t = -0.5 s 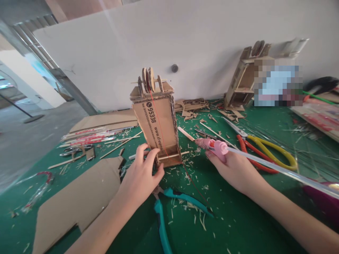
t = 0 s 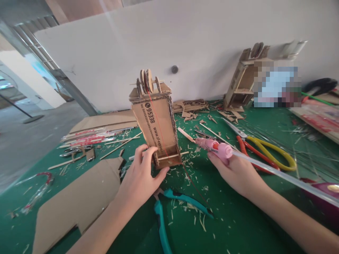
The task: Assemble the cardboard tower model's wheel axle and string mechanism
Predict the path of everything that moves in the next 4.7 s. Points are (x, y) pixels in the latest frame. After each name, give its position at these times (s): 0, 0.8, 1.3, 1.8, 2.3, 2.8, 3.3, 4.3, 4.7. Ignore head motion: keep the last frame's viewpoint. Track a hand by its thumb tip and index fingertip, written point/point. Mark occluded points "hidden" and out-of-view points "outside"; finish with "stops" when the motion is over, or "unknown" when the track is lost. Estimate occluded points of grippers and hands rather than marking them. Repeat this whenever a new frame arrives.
pink hot glue gun: (217, 149) (209, 204) (205, 202) (204, 202) (205, 186) (191, 173) (185, 170) stops
left hand: (163, 167)/(157, 150) (151, 167)/(163, 163) (152, 174)/(168, 168) (152, 175)/(166, 170) (143, 160)/(145, 148) (142, 167)/(144, 160) (140, 167)/(141, 169) stops
right hand: (211, 155)/(208, 154) (217, 183)/(207, 184) (212, 182)/(203, 183) (211, 183)/(202, 183) (202, 187)/(197, 181) (185, 180)/(188, 183) (181, 178)/(182, 181) (182, 179)/(178, 176) (181, 180)/(177, 174)

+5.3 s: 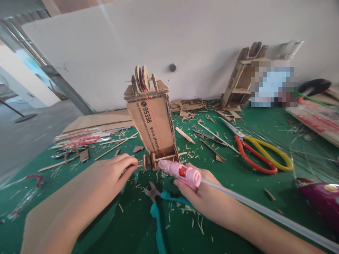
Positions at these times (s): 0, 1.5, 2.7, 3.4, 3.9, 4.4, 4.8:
pink hot glue gun: (181, 172) (181, 173) (182, 172) (183, 173) (192, 171) (200, 155) (205, 146)
left hand: (136, 166)/(138, 169) (137, 164)/(138, 167) (138, 171)/(143, 173) (140, 171)/(140, 172) (139, 170)/(141, 174) stops
right hand: (179, 181)/(179, 179) (179, 181)/(178, 181) (180, 181)/(178, 180) (180, 181)/(180, 183) (186, 179)/(194, 188) unknown

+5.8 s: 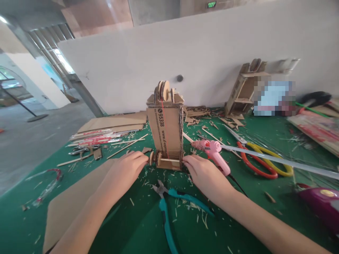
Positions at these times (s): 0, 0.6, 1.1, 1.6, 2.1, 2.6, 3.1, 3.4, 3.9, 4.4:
cardboard tower model with printed 95338, wheels and red string: (167, 129) (165, 129) (164, 130) (165, 130) (143, 115) (147, 111) (148, 113) (149, 112) (147, 109) (146, 107)
teal-handled cutting pliers: (167, 198) (167, 198) (174, 201) (191, 196) (201, 167) (185, 155) (179, 152) (178, 152) stops
left hand: (145, 162)/(147, 167) (146, 161)/(149, 161) (142, 156)/(144, 142) (161, 137)/(158, 116) (144, 122)/(141, 114) (146, 119)/(144, 109) (146, 120)/(143, 110) (146, 120)/(144, 109) (144, 118)/(142, 107) (143, 116)/(142, 106)
right hand: (190, 164)/(183, 166) (180, 187)/(189, 179) (186, 220)/(177, 188) (203, 208)/(191, 181) (211, 166)/(197, 160) (187, 153)/(184, 151) (178, 150)/(176, 152) (175, 154)/(174, 158) (172, 160)/(176, 155) (175, 160)/(173, 156)

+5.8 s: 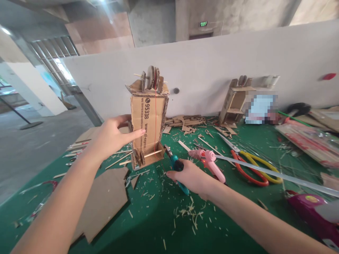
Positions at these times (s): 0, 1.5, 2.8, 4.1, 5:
cardboard tower model with printed 95338, wheels and red string: (148, 121) (138, 121) (142, 129) (133, 131) (133, 126)
teal-handled cutting pliers: (175, 162) (179, 163) (179, 166) (172, 156) (167, 184)
left hand: (145, 129)/(143, 119) (137, 128)/(137, 118) (139, 132)/(139, 125) (130, 133)/(131, 127) (131, 134)/(132, 123)
right hand: (166, 172)/(171, 167) (176, 174)/(177, 167) (179, 175)/(177, 163) (172, 165)/(170, 163) (158, 202)/(172, 169)

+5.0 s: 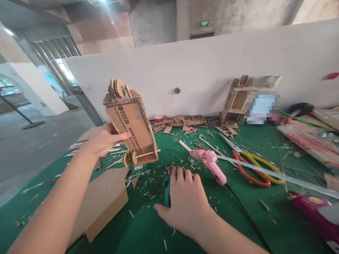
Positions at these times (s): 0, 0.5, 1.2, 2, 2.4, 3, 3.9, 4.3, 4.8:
cardboard tower model with printed 95338, wheels and red string: (133, 126) (127, 120) (152, 108) (150, 114) (148, 117) stops
teal-handled cutting pliers: (168, 185) (183, 171) (183, 173) (186, 176) stops
left hand: (132, 134)/(133, 123) (126, 128)/(126, 118) (148, 132)/(147, 114) (146, 130)/(143, 117) (143, 131)/(142, 117) stops
right hand: (159, 203)/(173, 169) (182, 184)/(173, 169) (173, 176)/(172, 177) (178, 178)/(173, 176) (179, 182)/(173, 180) (180, 180)/(175, 177) stops

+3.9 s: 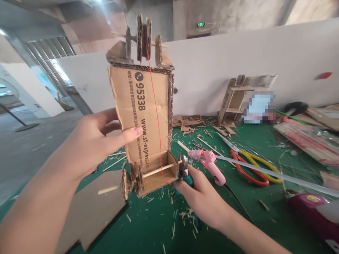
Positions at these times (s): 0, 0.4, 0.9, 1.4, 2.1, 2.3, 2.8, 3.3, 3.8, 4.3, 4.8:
cardboard tower model with printed 95338, wheels and red string: (145, 114) (143, 113) (143, 114) (143, 116) (137, 142) (137, 140) (138, 131) (149, 134) (145, 131) (158, 140) (160, 138)
teal-handled cutting pliers: (185, 176) (185, 177) (185, 177) (182, 177) (168, 186) (170, 183) (174, 177) (185, 195) (188, 204) stops
left hand: (141, 130)/(138, 117) (139, 129)/(137, 116) (139, 130)/(137, 117) (138, 128)/(133, 116) (136, 131)/(126, 133) (136, 132)/(126, 132) (136, 130)/(131, 123) (144, 136)/(146, 125) (137, 132)/(143, 122) (151, 141)/(157, 130) (155, 141)/(158, 129)
right hand: (178, 181)/(175, 182) (178, 181)/(174, 182) (178, 179)/(175, 181) (167, 182)/(169, 184) (153, 191)/(159, 198) (155, 183)/(161, 189) (164, 178)/(164, 185) (184, 199)/(183, 192) (175, 198)/(177, 179) (188, 183)/(180, 183) (185, 172)/(186, 181)

